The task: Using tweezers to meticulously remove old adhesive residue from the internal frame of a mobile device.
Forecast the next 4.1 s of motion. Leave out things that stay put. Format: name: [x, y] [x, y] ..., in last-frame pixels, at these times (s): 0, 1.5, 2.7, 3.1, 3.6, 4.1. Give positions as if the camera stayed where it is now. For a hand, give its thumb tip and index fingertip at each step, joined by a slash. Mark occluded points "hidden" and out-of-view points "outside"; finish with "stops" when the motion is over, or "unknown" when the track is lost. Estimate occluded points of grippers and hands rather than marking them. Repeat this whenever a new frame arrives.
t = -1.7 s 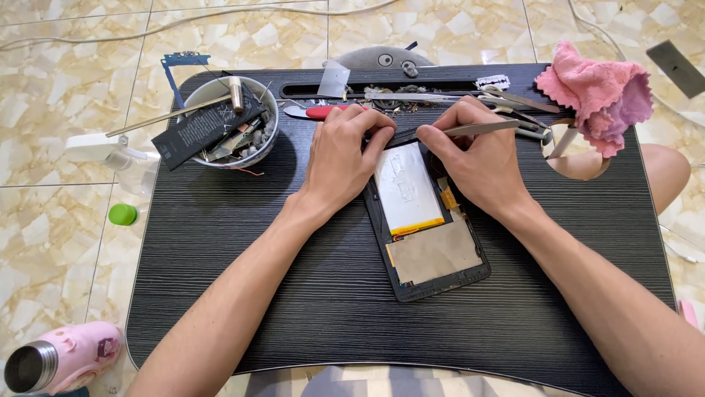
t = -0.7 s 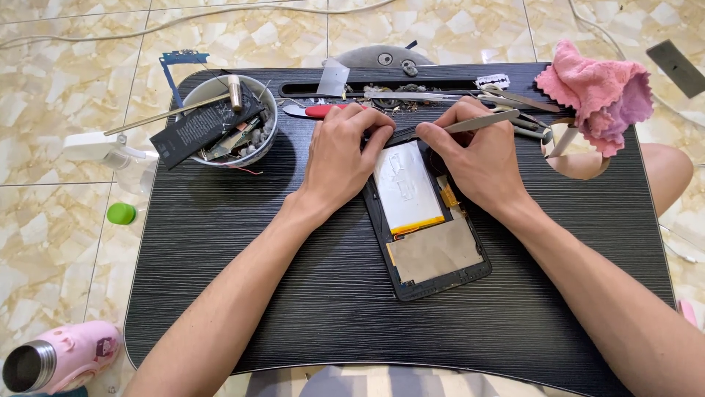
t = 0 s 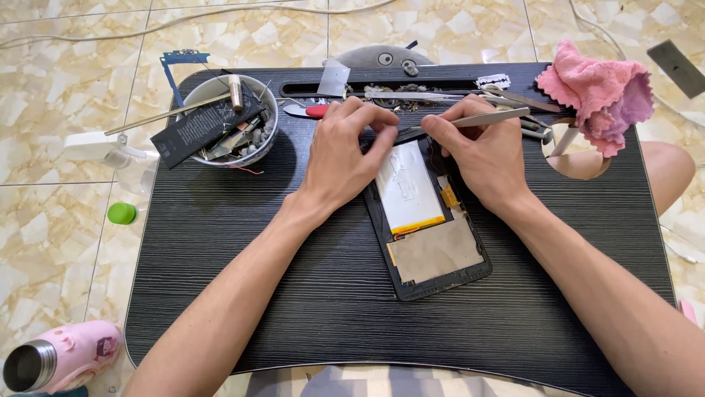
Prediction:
metal tweezers: [474, 121] [470, 124] [440, 159] stops
left hand: [394, 129]/[396, 123] [374, 119]/[379, 121] [382, 124]/[386, 124] stops
right hand: [427, 119]/[434, 126] [427, 124]/[430, 109] [410, 147]/[415, 150] stops

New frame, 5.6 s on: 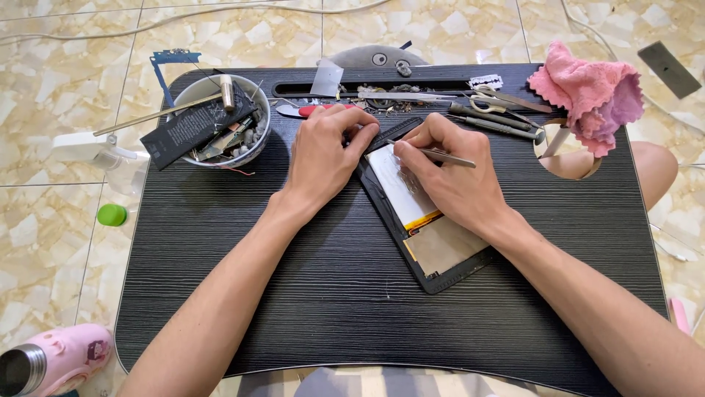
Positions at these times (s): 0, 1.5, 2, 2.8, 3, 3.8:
left hand: [376, 126]/[378, 125] [377, 127]/[379, 125] [376, 127]/[378, 125] [377, 130]/[381, 119] [384, 139]/[384, 128] [353, 107]/[365, 97]
right hand: [405, 145]/[407, 153] [404, 146]/[408, 150] [408, 141]/[412, 146] [406, 135]/[412, 138] [400, 140]/[411, 139] [405, 140]/[418, 140]

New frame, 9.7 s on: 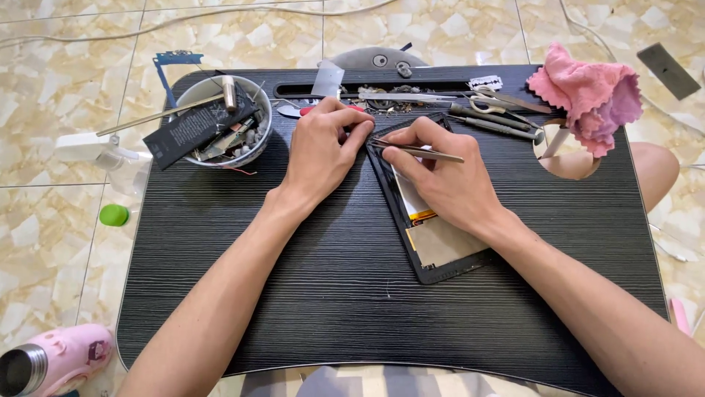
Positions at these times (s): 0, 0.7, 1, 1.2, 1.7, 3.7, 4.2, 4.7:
metal tweezers: [419, 152] [415, 152] [416, 152] [416, 151] [435, 135] [432, 157] stops
left hand: [370, 125]/[374, 121] [370, 124]/[373, 121] [370, 123]/[373, 120] [371, 124]/[373, 121] [372, 124]/[389, 107] [388, 138]/[390, 135] stops
right hand: [388, 150]/[390, 147] [390, 148]/[386, 148] [388, 147]/[390, 146] [389, 146]/[387, 148] [402, 131]/[397, 133] unknown

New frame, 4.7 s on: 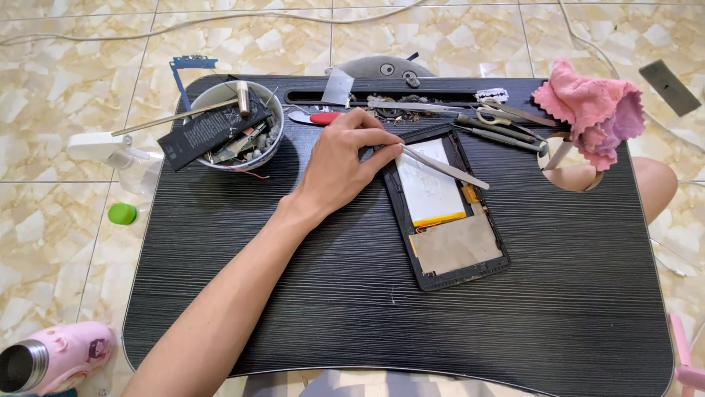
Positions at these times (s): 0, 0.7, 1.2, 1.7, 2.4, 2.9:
metal tweezers: [442, 167] [434, 163] [422, 153] [404, 154] [402, 147] [397, 151]
left hand: [399, 148]/[401, 143] [402, 147]/[402, 140] [401, 143]/[400, 142] [386, 136]/[385, 135] [379, 136]/[384, 129] [379, 134]/[386, 130]

